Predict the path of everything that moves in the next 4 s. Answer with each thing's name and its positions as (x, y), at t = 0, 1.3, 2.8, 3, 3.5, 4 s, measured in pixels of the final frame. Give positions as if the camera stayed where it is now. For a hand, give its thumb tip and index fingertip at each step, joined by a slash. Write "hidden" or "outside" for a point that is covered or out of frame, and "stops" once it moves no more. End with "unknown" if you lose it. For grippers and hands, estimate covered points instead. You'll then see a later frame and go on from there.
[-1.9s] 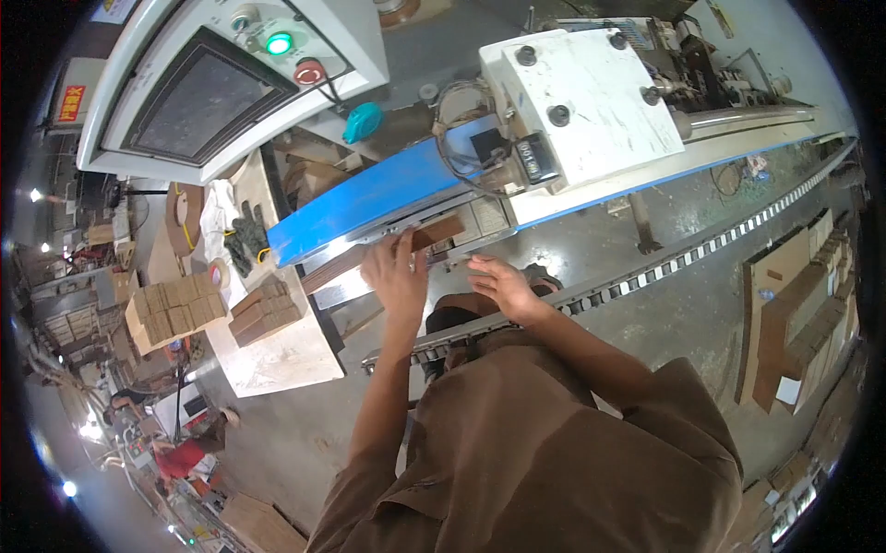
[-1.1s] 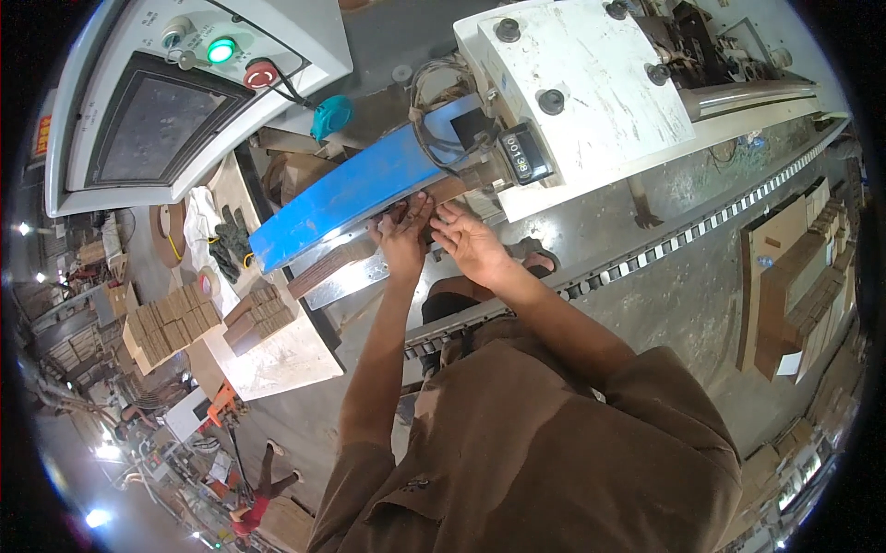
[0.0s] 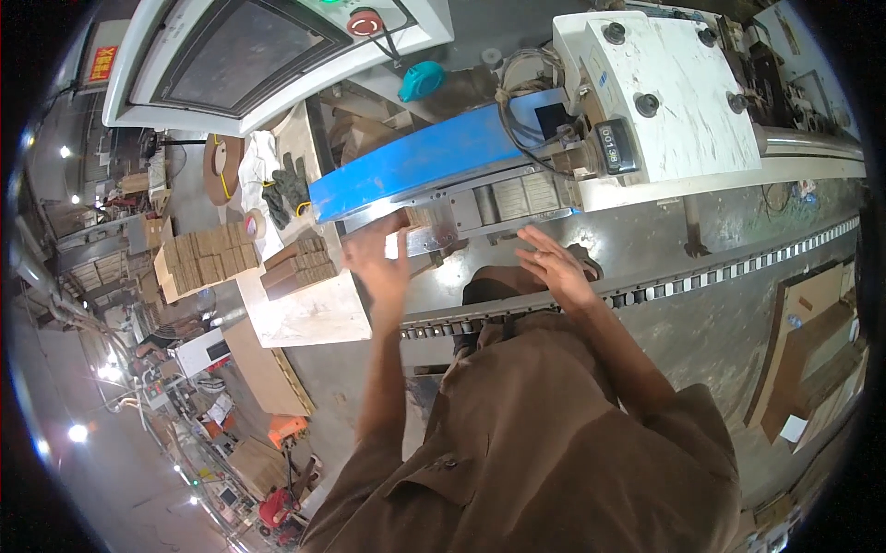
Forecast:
brown wooden strip: (377, 231) (501, 180) hidden hidden hidden hidden
brown wooden strip: hidden (386, 225) (380, 226) (431, 219) (498, 176) (497, 180)
left hand: (404, 234)/(394, 221) (476, 205)/(489, 185) (382, 240)/(373, 220) (427, 237)/(416, 212) (490, 198)/(491, 184) (470, 207)/(484, 186)
right hand: (540, 255)/(528, 229) (511, 200)/(502, 193) (547, 236)/(536, 226) (559, 234)/(548, 224) (547, 205)/(531, 198) (514, 200)/(504, 193)

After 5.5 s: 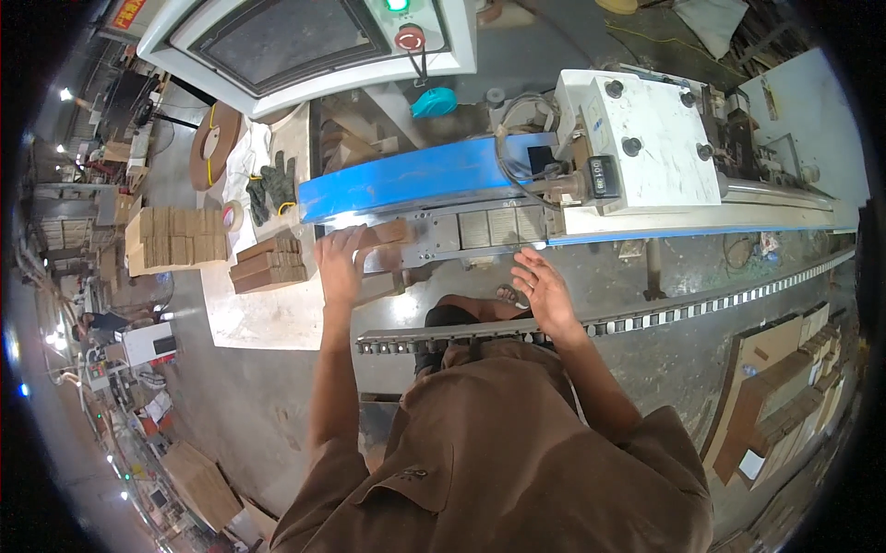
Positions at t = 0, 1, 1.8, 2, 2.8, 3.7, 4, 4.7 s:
brown wooden strip: (368, 236) (481, 210) (510, 203) hidden hidden hidden hidden hidden
brown wooden strip: hidden (372, 240) (372, 240) (372, 240) (460, 227) (483, 212) (517, 212) hidden
left hand: (369, 250)/(362, 227) (459, 234)/(475, 214) (506, 218)/(510, 209) (435, 232)/(435, 227) (454, 239)/(454, 215) (470, 231)/(487, 209) (512, 226)/(521, 210) (373, 256)/(366, 232)
right hand: (536, 261)/(524, 251) (495, 236)/(491, 220) (532, 272)/(528, 247) (534, 281)/(527, 261) (517, 268)/(510, 257) (512, 238)/(506, 222) (515, 263)/(518, 242) (644, 299)/(629, 286)

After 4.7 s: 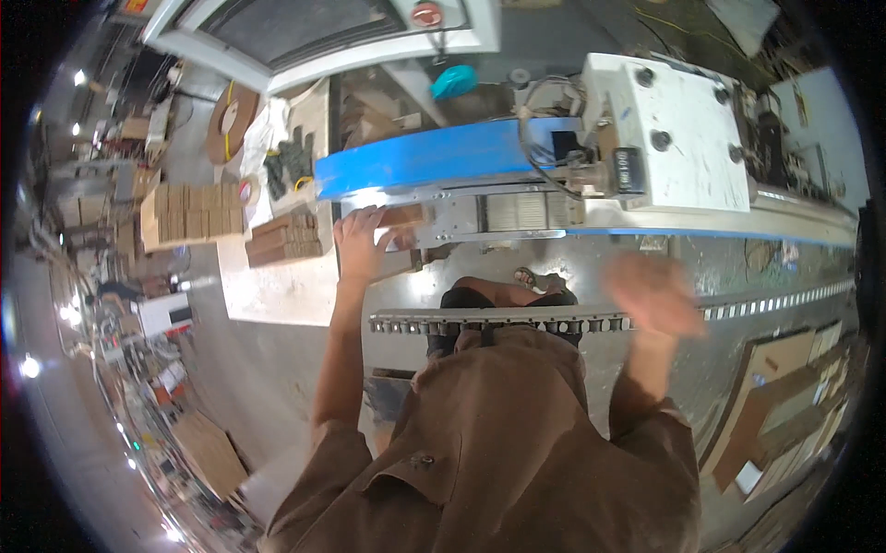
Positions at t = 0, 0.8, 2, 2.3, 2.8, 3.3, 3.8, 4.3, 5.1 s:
brown wooden strip: (385, 217) (496, 190) (548, 187) hidden hidden hidden hidden hidden hidden
brown wooden strip: hidden (396, 213) (396, 213) (396, 213) (393, 216) (502, 191) (508, 193) (547, 199) hidden
left hand: (390, 233)/(383, 209) (485, 207)/(495, 183) (550, 201)/(555, 186) (469, 207)/(469, 194) (393, 227)/(391, 205) (490, 207)/(493, 186) (478, 208)/(495, 191) (539, 208)/(547, 195) (409, 231)/(410, 208)
right hand: (663, 302)/(648, 288) (749, 456)/(728, 457) (745, 480)/(702, 472) (721, 487)/(673, 476) (606, 311)/(570, 330) (525, 225)/(512, 216) (506, 223)/(515, 204) (545, 239)/(549, 212) (539, 271)/(530, 258)

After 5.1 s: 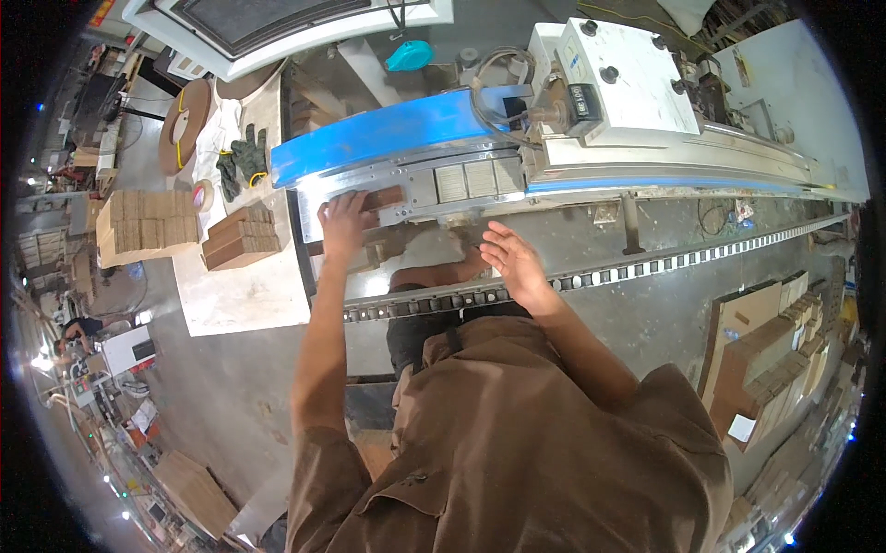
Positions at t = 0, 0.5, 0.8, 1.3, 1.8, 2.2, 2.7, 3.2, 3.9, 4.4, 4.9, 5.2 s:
brown wooden strip: (367, 202) (455, 165) (457, 159) (469, 165) (509, 163) hidden hidden hidden hidden hidden hidden hidden
stack of brown wooden strips: (242, 250) (242, 250) (242, 250) (242, 250) (242, 250) (242, 250) (242, 250) (242, 250) (242, 250) (251, 252) (252, 257) (256, 281)
left hand: (366, 215)/(366, 192) (449, 175)/(455, 158) (452, 180)/(462, 163) (453, 190)/(472, 171) (505, 180)/(514, 164) (422, 184)/(424, 175) (385, 192)/(377, 182) (387, 189)/(379, 178) (284, 297)/(284, 293) (229, 259)/(243, 254) (233, 267)/(248, 263) (237, 290)/(250, 283)
right hand: (503, 236)/(491, 226) (491, 187)/(480, 180) (477, 181)/(470, 172) (488, 189)/(483, 174) (516, 201)/(517, 185) (510, 267)/(514, 259) (508, 258)/(516, 259) (509, 254)/(515, 257) (431, 252)/(429, 242) (264, 239)/(300, 227) (257, 245)/(285, 242) (271, 261)/(299, 254)

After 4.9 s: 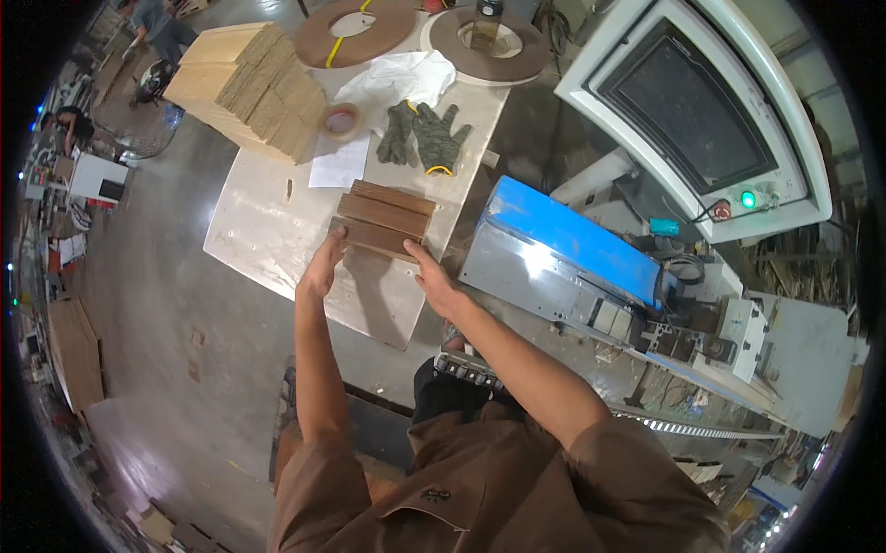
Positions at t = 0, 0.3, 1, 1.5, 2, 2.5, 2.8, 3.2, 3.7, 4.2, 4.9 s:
stack of brown wooden strips: (374, 239) (379, 279) (508, 267) (529, 277) stops
brown wooden strip: hidden hidden hidden hidden (599, 311) (599, 298) (596, 297) (604, 304) (625, 313) hidden hidden
brown wooden strip: hidden hidden hidden hidden (515, 267) (515, 267) (515, 267) (515, 267) (515, 267) (514, 262) (589, 290)
left hand: (339, 231)/(342, 230) (348, 271)/(350, 263) (478, 263)/(472, 243) (517, 277)/(524, 248) (592, 319)/(598, 301) (586, 303)/(599, 298) (580, 302)/(596, 297) (587, 311)/(608, 302) (620, 319)/(622, 315) (540, 289)/(553, 265) (596, 307)/(608, 296)
right hand: (409, 244)/(412, 247) (430, 280)/(430, 275) (567, 285)/(549, 279) (561, 329)/(534, 317) (597, 341)/(583, 335) (600, 321)/(596, 318) (594, 313)/(589, 305) (591, 332)/(588, 321) (612, 370)/(605, 361) (604, 355)/(590, 346) (603, 333)/(592, 324)

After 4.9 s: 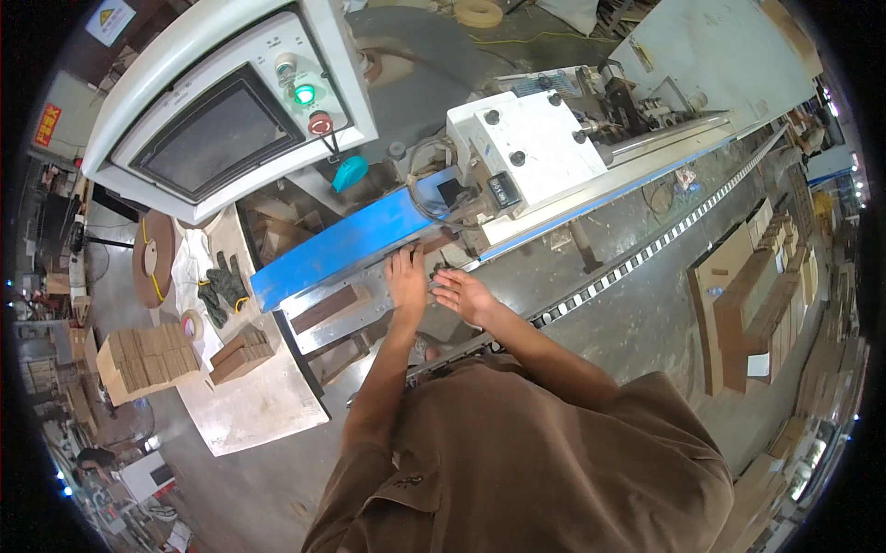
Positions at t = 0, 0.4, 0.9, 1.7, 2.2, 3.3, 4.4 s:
brown wooden strip: (422, 246) (423, 252) (452, 244) hidden hidden hidden hidden
brown wooden strip: (324, 307) (324, 307) (324, 307) (325, 307) (339, 305) (421, 248) hidden
left hand: (419, 263)/(418, 245) (411, 271)/(418, 248) (445, 260)/(450, 242) (333, 316)/(318, 296) (373, 314)/(356, 292) (414, 272)/(424, 253) (408, 322)/(402, 313)
right hand: (452, 271)/(439, 273) (434, 261)/(427, 255) (465, 269)/(460, 253) (475, 294)/(467, 292) (463, 316)/(456, 318) (440, 260)/(434, 256) outside

